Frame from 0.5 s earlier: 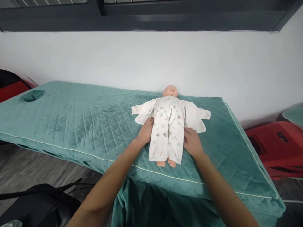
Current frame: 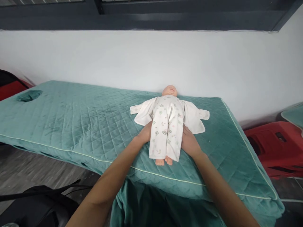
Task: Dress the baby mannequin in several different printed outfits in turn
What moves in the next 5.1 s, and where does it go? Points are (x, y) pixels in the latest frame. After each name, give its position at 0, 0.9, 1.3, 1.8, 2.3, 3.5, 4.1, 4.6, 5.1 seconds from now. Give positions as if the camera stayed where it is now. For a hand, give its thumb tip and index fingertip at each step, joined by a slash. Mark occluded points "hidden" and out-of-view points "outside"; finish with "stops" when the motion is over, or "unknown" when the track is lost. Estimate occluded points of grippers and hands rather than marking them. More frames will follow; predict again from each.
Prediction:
white printed baby shirt: (169, 103) (169, 103) (169, 103) (168, 106) (167, 106) (166, 113) (169, 115) stops
white printed baby pants: (167, 130) (166, 130) (166, 133) (162, 135) stops
left hand: (162, 130)/(163, 125) (153, 129)/(156, 130) (151, 134)/(156, 133) (140, 125)/(139, 120) (141, 125)/(136, 120) (159, 97)/(161, 94) (168, 94)/(168, 96) (166, 97)/(168, 97) (167, 98)/(168, 95)
right hand: (176, 135)/(172, 126) (175, 135)/(171, 133) (181, 141)/(174, 140) (199, 126)/(198, 122) (196, 114)/(199, 116) (170, 99)/(173, 101) (171, 94)/(170, 95) (169, 97)/(169, 97) (168, 100)/(168, 98)

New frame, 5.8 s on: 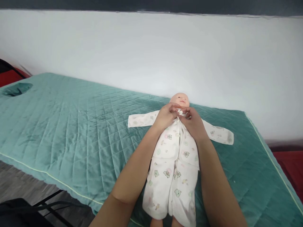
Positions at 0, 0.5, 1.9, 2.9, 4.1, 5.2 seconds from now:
left hand: (178, 115)/(181, 108) (176, 112)/(182, 109) (177, 123)/(179, 122) (179, 123)/(180, 123) stops
right hand: (180, 116)/(182, 113) (181, 115)/(183, 112) (192, 127)/(190, 126) (184, 126)/(184, 123) (184, 127)/(183, 122) (179, 131)/(181, 124)

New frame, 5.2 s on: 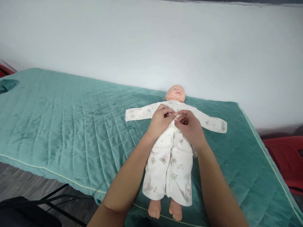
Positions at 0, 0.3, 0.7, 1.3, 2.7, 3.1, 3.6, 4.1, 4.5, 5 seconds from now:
left hand: (177, 113)/(177, 115) (174, 116)/(175, 115) (173, 116)/(174, 114) (172, 115)/(172, 116) (177, 126)/(174, 127) (177, 126)/(174, 125) (178, 127)/(175, 129) (175, 129)/(175, 129) (174, 128)/(175, 125) (174, 128)/(176, 126)
right hand: (176, 121)/(177, 115) (175, 122)/(176, 112) (180, 115)/(179, 113) (180, 118)/(184, 123) (177, 124)/(177, 132) (179, 122)/(178, 129) (179, 121)/(179, 128) (179, 121)/(179, 127) (174, 127)/(176, 126) (182, 122)/(181, 123)

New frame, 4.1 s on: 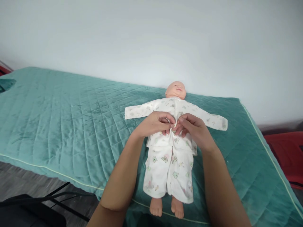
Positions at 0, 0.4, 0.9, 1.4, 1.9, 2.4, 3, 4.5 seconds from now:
left hand: (175, 127)/(175, 126) (173, 126)/(175, 122) (174, 126)/(175, 123) (150, 109)/(154, 105) (130, 119)/(126, 107) (123, 118)/(125, 108) (127, 118)/(127, 110) (128, 118)/(128, 111)
right hand: (179, 118)/(179, 125) (174, 125)/(176, 123) (182, 119)/(181, 121) (191, 113)/(191, 106) (214, 126)/(223, 120) (216, 128)/(222, 123) (180, 155)/(179, 147) (174, 157)/(170, 156)

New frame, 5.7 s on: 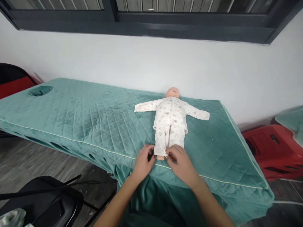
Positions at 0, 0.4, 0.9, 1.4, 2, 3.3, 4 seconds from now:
left hand: (154, 155)/(157, 149) (153, 155)/(155, 155) (153, 155)/(154, 151) (168, 160)/(171, 153) (165, 156)/(168, 155) (156, 148)/(157, 141) (161, 107)/(162, 108)
right hand: (170, 156)/(168, 157) (168, 157)/(165, 158) (184, 159)/(182, 152) (181, 156)/(181, 159) (182, 161)/(180, 160) (191, 143)/(191, 141) (183, 109)/(183, 109)

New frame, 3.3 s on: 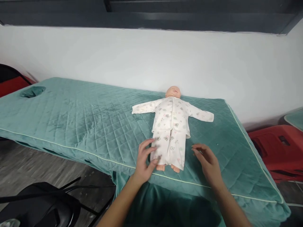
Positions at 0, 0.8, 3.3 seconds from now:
white printed baby pants: (169, 148) (169, 146) (172, 140)
left hand: (155, 158)/(156, 150) (161, 108)/(161, 110) (136, 108)/(132, 105)
right hand: (195, 151)/(194, 148) (185, 111)/(185, 110) unknown

